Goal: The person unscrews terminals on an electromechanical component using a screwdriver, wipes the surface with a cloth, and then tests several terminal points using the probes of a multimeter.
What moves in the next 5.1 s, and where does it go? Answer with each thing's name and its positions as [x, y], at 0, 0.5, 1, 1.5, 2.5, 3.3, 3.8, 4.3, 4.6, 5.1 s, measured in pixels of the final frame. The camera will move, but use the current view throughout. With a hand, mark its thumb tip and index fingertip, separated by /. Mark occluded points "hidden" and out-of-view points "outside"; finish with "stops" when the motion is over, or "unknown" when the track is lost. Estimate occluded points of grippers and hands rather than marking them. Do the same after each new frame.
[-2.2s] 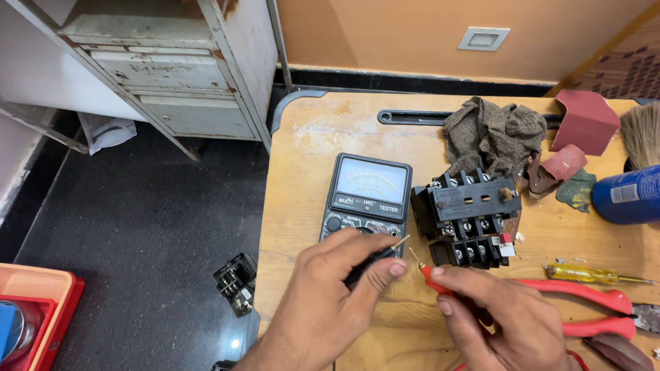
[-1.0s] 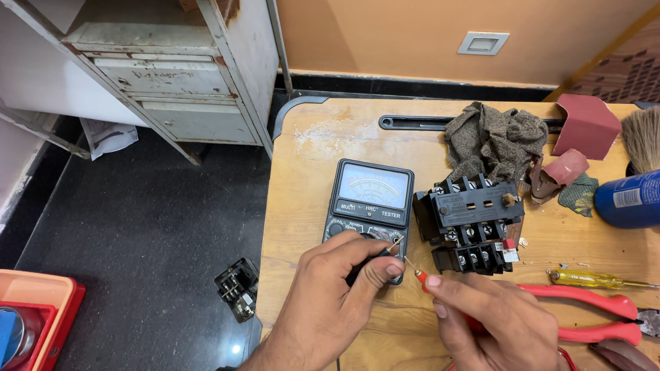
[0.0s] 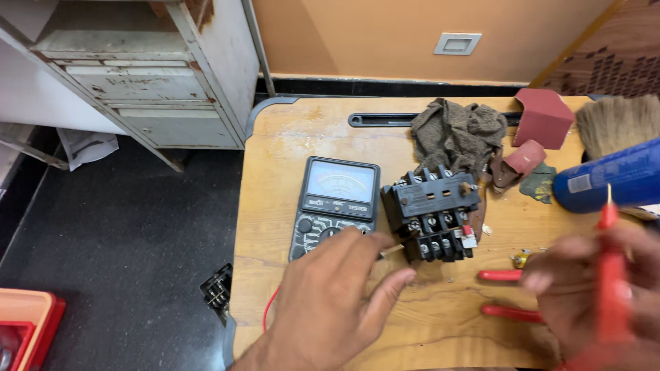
red multimeter probe: [612, 273] [551, 296] [527, 285] [518, 287] [516, 288] [514, 289] [516, 290] [516, 291] [519, 291] [504, 296]
black multimeter probe: [379, 256] [409, 252] [407, 251] [386, 257] hidden hidden hidden [406, 238] stops
left hand: [408, 278]/[386, 246] [409, 262]/[407, 231] [401, 261]/[402, 238] [395, 272]/[413, 231] [448, 272]/[437, 249] [448, 273]/[431, 257] [441, 276]/[426, 269] [421, 267]/[402, 270] [425, 268]/[403, 273] [425, 271]/[402, 273]
right hand: [592, 290]/[582, 264] [517, 274]/[524, 258] [485, 257]/[486, 247] [475, 256]/[476, 248] [474, 256]/[476, 248] [473, 257]/[476, 249] [474, 257]/[476, 250] [476, 257]/[477, 251] [476, 257]/[477, 252] [466, 266]/[469, 255]

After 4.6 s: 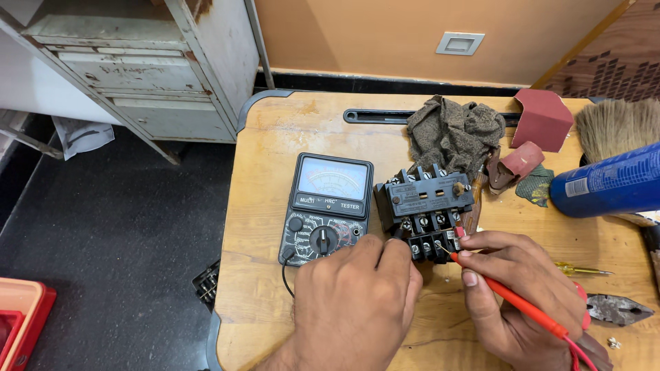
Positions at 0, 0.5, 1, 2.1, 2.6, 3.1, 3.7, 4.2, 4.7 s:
red multimeter probe: [508, 295] [494, 300] [489, 299] [489, 298] [490, 301] [489, 301] [487, 299] [477, 308] [469, 317]
left hand: [414, 269]/[391, 275] [414, 273]/[390, 275] [412, 274]/[389, 274] [437, 280]/[418, 273] [443, 281]/[432, 260] [443, 280]/[425, 270] [399, 267]/[377, 278] stops
right hand: [466, 260]/[467, 254] [456, 269]/[459, 257] [451, 269]/[455, 255] [448, 268]/[455, 254] [446, 277]/[460, 262] [448, 273]/[457, 258] [450, 267]/[452, 254] [441, 281]/[441, 268] [435, 282]/[436, 269]

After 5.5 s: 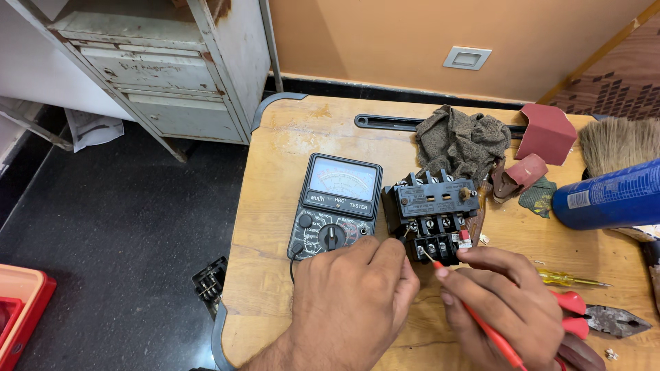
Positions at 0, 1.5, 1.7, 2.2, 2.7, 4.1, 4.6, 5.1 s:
red multimeter probe: [477, 317] [472, 313] [557, 330] [515, 307] [503, 301] [481, 318] stops
black multimeter probe: [400, 239] [400, 237] [399, 238] [420, 228] hidden hidden hidden hidden
left hand: [408, 265]/[386, 273] [410, 263]/[386, 272] [405, 262]/[383, 274] [421, 258]/[414, 229] [417, 267]/[407, 253] [443, 264]/[423, 265] [451, 267]/[429, 264] [436, 269]/[413, 269]
right hand: [445, 284]/[446, 269] [447, 286]/[444, 265] [504, 290]/[498, 279] [481, 267]/[497, 259] [466, 293]/[473, 254] [461, 292]/[459, 262] [462, 292]/[457, 262] [456, 293]/[454, 264]

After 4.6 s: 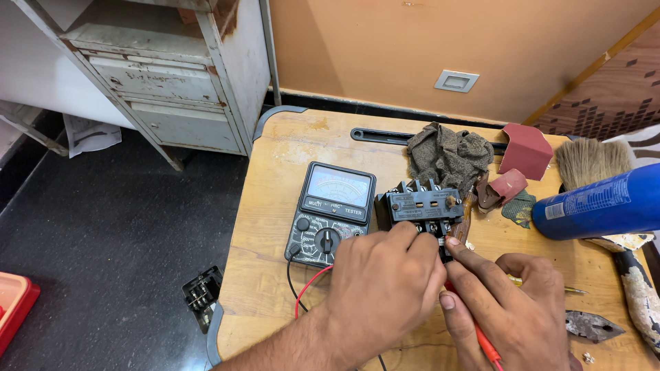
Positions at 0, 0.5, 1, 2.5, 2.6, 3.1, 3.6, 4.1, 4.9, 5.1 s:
red multimeter probe: [469, 317] [465, 316] [467, 313] [454, 308] stops
left hand: [440, 266]/[420, 264] [426, 268]/[406, 268] [413, 259]/[394, 269] [411, 261]/[391, 270] [412, 261]/[392, 269] [414, 262]/[393, 268] [423, 267]/[402, 266] stops
right hand: [449, 291]/[446, 264] [444, 292]/[443, 265] [448, 290]/[442, 263] [436, 327]/[455, 249] [436, 323]/[455, 264] [436, 302]/[449, 274] [436, 303]/[444, 274] [438, 303]/[438, 273] stops

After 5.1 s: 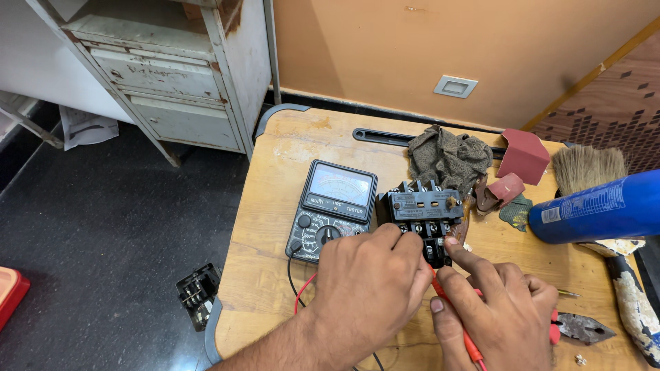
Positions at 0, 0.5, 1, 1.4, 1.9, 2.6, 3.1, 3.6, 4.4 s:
red multimeter probe: [453, 312] [453, 310] [460, 312] [463, 308] [449, 309] [463, 310] [548, 285] [472, 225] [547, 233]
black multimeter probe: hidden hidden hidden hidden hidden [396, 233] [379, 184] [392, 213] [381, 219]
left hand: [426, 266]/[405, 265] [409, 260]/[386, 266] [410, 262]/[387, 267] [409, 263]/[386, 267] [410, 262]/[387, 265] [395, 247]/[387, 240] [380, 197]/[378, 166] [398, 222]/[395, 209] [382, 228]/[379, 217]
right hand: [437, 305]/[439, 278] [438, 305]/[443, 279] [471, 317]/[452, 280] [477, 310]/[479, 282] [440, 300]/[462, 292] [477, 319]/[468, 273] [548, 284]/[530, 265] [414, 272]/[468, 218] [552, 234]/[542, 216]

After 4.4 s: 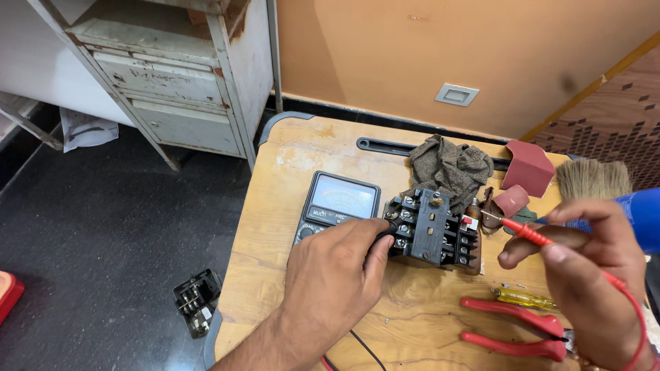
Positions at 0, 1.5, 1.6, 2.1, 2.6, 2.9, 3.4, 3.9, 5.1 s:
red multimeter probe: [552, 247] [496, 239] [496, 233] [506, 229] [500, 234] [499, 233] [504, 231] [526, 221] [510, 201]
black multimeter probe: [386, 232] hidden hidden hidden hidden hidden hidden hidden [390, 178]
left hand: [387, 241]/[383, 230] [414, 254]/[399, 246] [416, 263]/[407, 252] [419, 264]/[401, 255] [420, 263]/[400, 250] [415, 261]/[409, 246] [421, 263]/[414, 249] [412, 259]/[406, 250] [386, 184]/[397, 179]
right hand: [557, 249]/[546, 230] [474, 244]/[471, 234] [472, 242]/[472, 231] [483, 233]/[481, 220] [477, 241]/[476, 234] [474, 241]/[472, 229] [480, 236]/[477, 224] [503, 223]/[495, 212] [506, 208]/[529, 176]

